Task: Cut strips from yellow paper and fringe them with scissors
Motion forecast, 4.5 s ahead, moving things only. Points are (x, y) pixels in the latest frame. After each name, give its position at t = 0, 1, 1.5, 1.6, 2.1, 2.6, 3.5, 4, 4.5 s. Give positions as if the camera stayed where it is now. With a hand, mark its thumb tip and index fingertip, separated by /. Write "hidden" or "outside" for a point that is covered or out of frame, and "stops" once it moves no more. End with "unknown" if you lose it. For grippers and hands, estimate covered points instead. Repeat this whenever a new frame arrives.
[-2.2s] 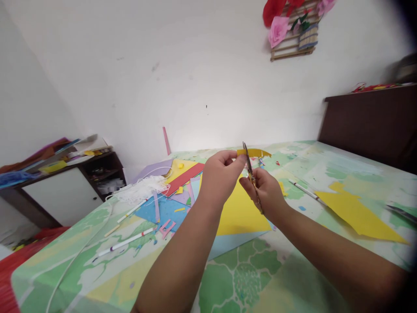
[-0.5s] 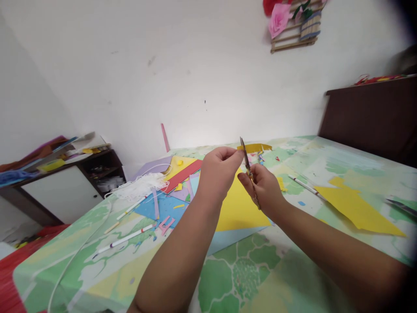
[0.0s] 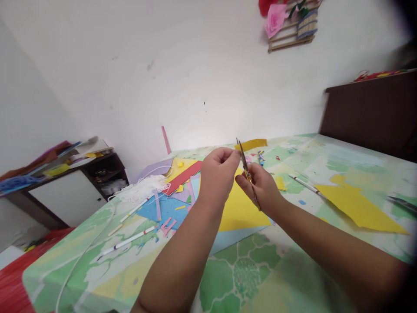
gold-handled scissors: (247, 173) (248, 171) (248, 171) (248, 172) (249, 173) (250, 173) (240, 181) (270, 153) (266, 152)
yellow paper strip: (251, 144) (254, 148) (253, 147) (252, 145) (258, 152) (258, 149) (232, 142) (239, 164) (250, 167)
left hand: (241, 151)/(240, 160) (241, 154)/(237, 163) (242, 153)/(238, 163) (240, 152)/(237, 162) (240, 156)/(239, 167) (241, 157)/(240, 168) (222, 152)/(220, 159) (224, 158)/(221, 163) (249, 164)/(243, 159)
right hand: (234, 175)/(246, 179) (235, 174)/(248, 181) (235, 177)/(249, 180) (233, 177)/(248, 180) (234, 179)/(250, 180) (235, 178)/(250, 181) (231, 189)/(240, 194) (252, 160)/(255, 170) (248, 168)/(255, 165)

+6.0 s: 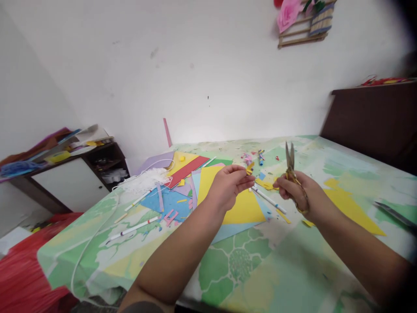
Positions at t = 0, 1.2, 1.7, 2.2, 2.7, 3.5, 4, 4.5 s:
gold-handled scissors: (292, 177) (300, 206) (291, 212) (287, 212) (287, 212) (288, 213) stops
yellow paper strip: (250, 172) (265, 190) (265, 190) (267, 195) stops
left hand: (248, 174)/(246, 172) (266, 190)/(265, 191) (266, 192)/(264, 194) (268, 197)/(267, 198) (267, 197)/(267, 198) (267, 197)/(266, 198) stops
right hand: (277, 178)/(280, 185) (288, 210)/(305, 217) (281, 218)/(299, 226) (276, 217)/(298, 227) (276, 219)/(297, 228) (277, 218)/(300, 229) stops

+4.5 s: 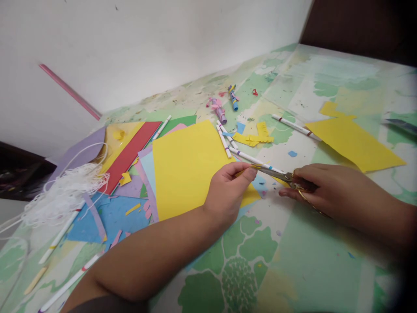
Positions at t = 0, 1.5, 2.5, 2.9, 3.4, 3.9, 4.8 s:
gold-handled scissors: (291, 179) (291, 179) (290, 179) (290, 177) (295, 179) (314, 164) (360, 139)
yellow paper strip: (255, 167) (256, 164) (256, 168) (255, 168) (254, 167) (246, 172) (251, 167)
left hand: (256, 169)/(253, 169) (255, 168)/(251, 168) (257, 169)/(254, 170) (256, 169)/(254, 170) (254, 166)/(251, 168) (249, 162)/(245, 166) (252, 163)/(251, 166)
right hand: (278, 191)/(307, 194) (280, 195)/(311, 195) (281, 195)/(312, 195) (282, 197)/(311, 194) (285, 200)/(307, 193) (302, 174)/(302, 180) (350, 143)/(330, 166)

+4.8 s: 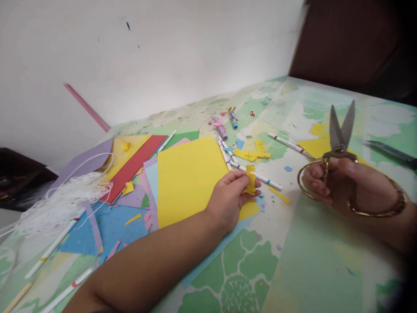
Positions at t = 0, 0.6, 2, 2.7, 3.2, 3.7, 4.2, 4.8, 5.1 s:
gold-handled scissors: (340, 156) hidden (355, 153) outside (360, 274) (332, 276) (319, 278) (320, 280) (316, 274)
yellow paper strip: (250, 180) (267, 197) (316, 185) stops
notched yellow paper sheet: (323, 150) (323, 150) (323, 150) (320, 106) hidden hidden (241, 185) (240, 186) hidden
left hand: (251, 176)/(250, 179) (265, 184)/(260, 184) (304, 147)/(291, 143) (353, 140)/(320, 118) unknown

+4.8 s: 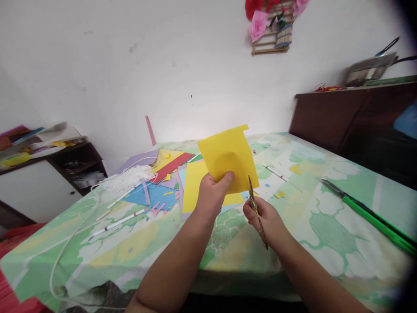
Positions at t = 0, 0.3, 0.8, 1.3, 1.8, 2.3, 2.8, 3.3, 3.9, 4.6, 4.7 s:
gold-handled scissors: (254, 207) (254, 206) (276, 182) (279, 176) (238, 214) (233, 208) (227, 210) (226, 208) (276, 201) (290, 187) (289, 184)
notched yellow paper sheet: (229, 160) (226, 158) (232, 178) (240, 161) (218, 151) (235, 159) (203, 166) (219, 172) (230, 184) (260, 166) (256, 165)
left hand: (233, 172)/(231, 168) (231, 170)/(229, 167) (229, 187)/(235, 178) (230, 184)/(231, 185) (212, 159)/(206, 161) (212, 168)/(206, 169) (200, 176)/(196, 167) (207, 184)/(201, 171) (207, 169)/(206, 165) (246, 198)/(244, 204) (242, 198)/(241, 202)
right hand: (241, 205)/(247, 212) (239, 204)/(244, 211) (264, 190)/(262, 194) (251, 168)/(260, 175) (228, 218)/(236, 231) (218, 209)/(227, 219) (213, 212)/(221, 221) (213, 211)/(220, 219) (256, 207)/(254, 205) (262, 181)/(267, 173) (261, 180)/(265, 175)

